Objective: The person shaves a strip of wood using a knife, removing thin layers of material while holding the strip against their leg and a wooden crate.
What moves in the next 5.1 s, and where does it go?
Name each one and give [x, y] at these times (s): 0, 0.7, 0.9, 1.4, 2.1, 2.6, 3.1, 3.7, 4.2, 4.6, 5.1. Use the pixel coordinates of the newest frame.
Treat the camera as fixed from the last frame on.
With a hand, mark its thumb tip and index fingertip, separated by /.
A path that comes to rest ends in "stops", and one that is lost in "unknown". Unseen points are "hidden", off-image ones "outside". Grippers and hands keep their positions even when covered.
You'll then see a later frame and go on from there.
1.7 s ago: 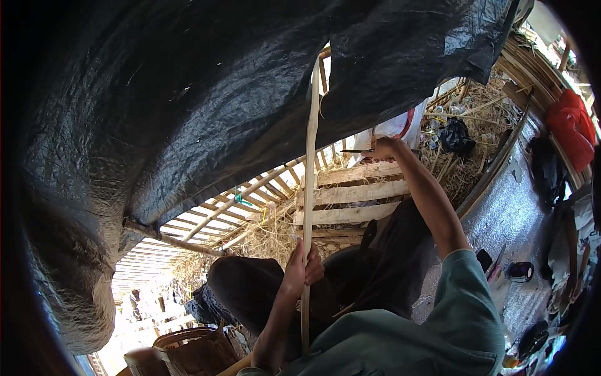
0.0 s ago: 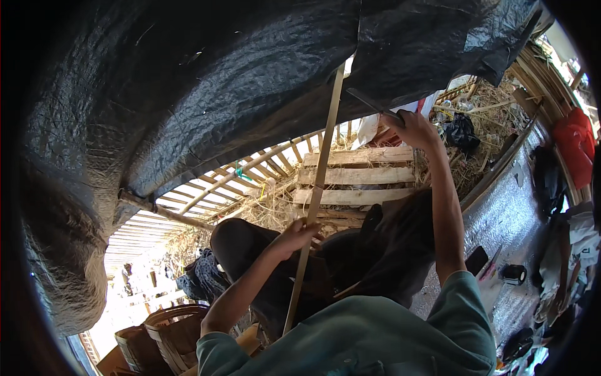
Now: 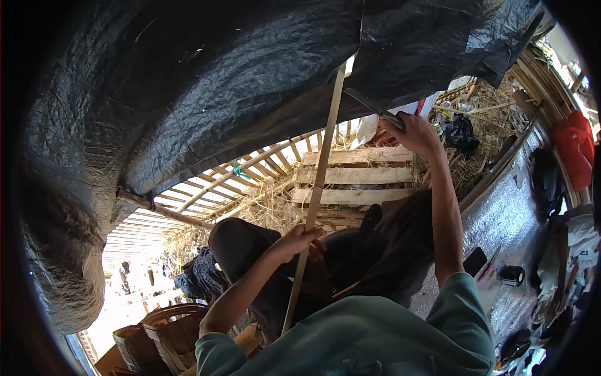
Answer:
long pale bamboo strip: [316, 198] [319, 196] [320, 199] [312, 205] [308, 201] [305, 200] [301, 198] stops
metal-handled knife: [390, 116] [344, 185] [340, 191] [341, 199] [329, 203] [338, 176] [331, 190] [330, 175] [344, 132] [319, 200] [328, 179]
left hand: [320, 220]/[318, 226] [316, 211]/[318, 215] [321, 221]/[323, 229] [314, 222]/[314, 230] [311, 215]/[312, 222] [308, 213]/[309, 219] [304, 211]/[304, 221] [301, 205]/[301, 217] [297, 206]/[298, 218] unknown
right hand: [382, 123]/[397, 122] [347, 192]/[358, 174] [340, 199]/[350, 181] [339, 208]/[345, 190] [328, 206]/[335, 191] [333, 180]/[344, 175] [330, 189]/[337, 177] [326, 186]/[336, 169] [331, 148]/[347, 145] [318, 205]/[326, 186] [325, 179]/[336, 168]

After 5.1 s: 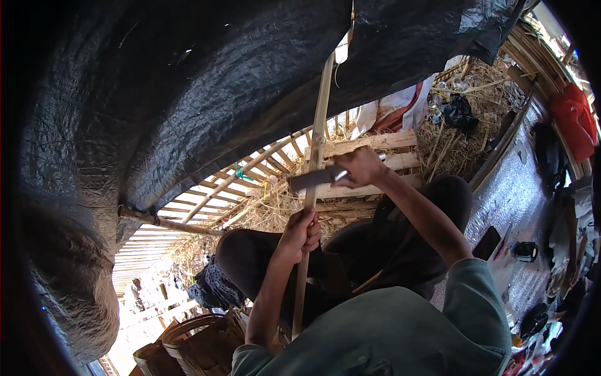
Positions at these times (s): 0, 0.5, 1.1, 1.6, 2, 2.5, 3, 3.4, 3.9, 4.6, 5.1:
long pale bamboo strip: [311, 194] [314, 194] [315, 195] [316, 191] [318, 190] [319, 192] [325, 193] [330, 192] [336, 190] [333, 198] [331, 200]
metal-handled knife: [337, 173] [355, 149] [368, 135] [354, 151] [340, 184] [358, 137] [349, 199] [347, 182] [378, 106] [371, 148] [370, 110]
left hand: [311, 204]/[312, 216] [313, 202]/[319, 214] [306, 200]/[323, 207] [312, 201]/[321, 205] [323, 207]/[321, 206] [319, 200]/[323, 215] [324, 206]/[328, 216] [330, 206]/[336, 212] [334, 215]/[337, 228] [331, 208]/[334, 220] [330, 215]/[331, 218]
right hand: [334, 173]/[344, 160] [342, 145]/[358, 151] [362, 136]/[376, 141] [355, 151]/[367, 147] [338, 194]/[349, 172] [355, 135]/[362, 143] [349, 200]/[352, 178] [343, 189]/[353, 169] [370, 116]/[383, 116] [367, 153]/[376, 149] [362, 125]/[373, 119]

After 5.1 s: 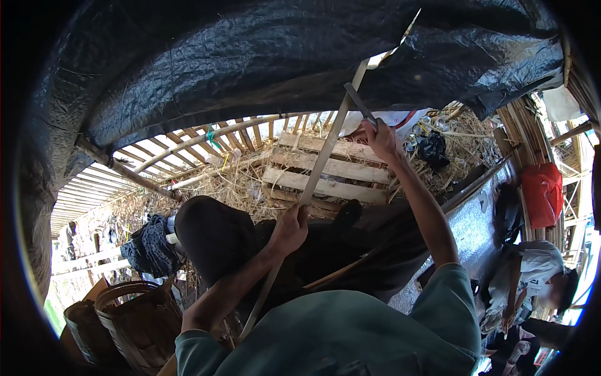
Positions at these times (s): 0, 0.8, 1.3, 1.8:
long pale bamboo strip: [308, 192] [306, 185] [306, 179] [311, 176]
metal-handled knife: [370, 119] [340, 161] [354, 136] [379, 104]
left hand: [304, 206]/[303, 209] [303, 201]/[303, 216] [300, 195]/[299, 210] [308, 182]/[299, 173]
right hand: [358, 130]/[368, 128] [340, 169]/[345, 155] [352, 134]/[360, 141] [386, 91]/[366, 100]

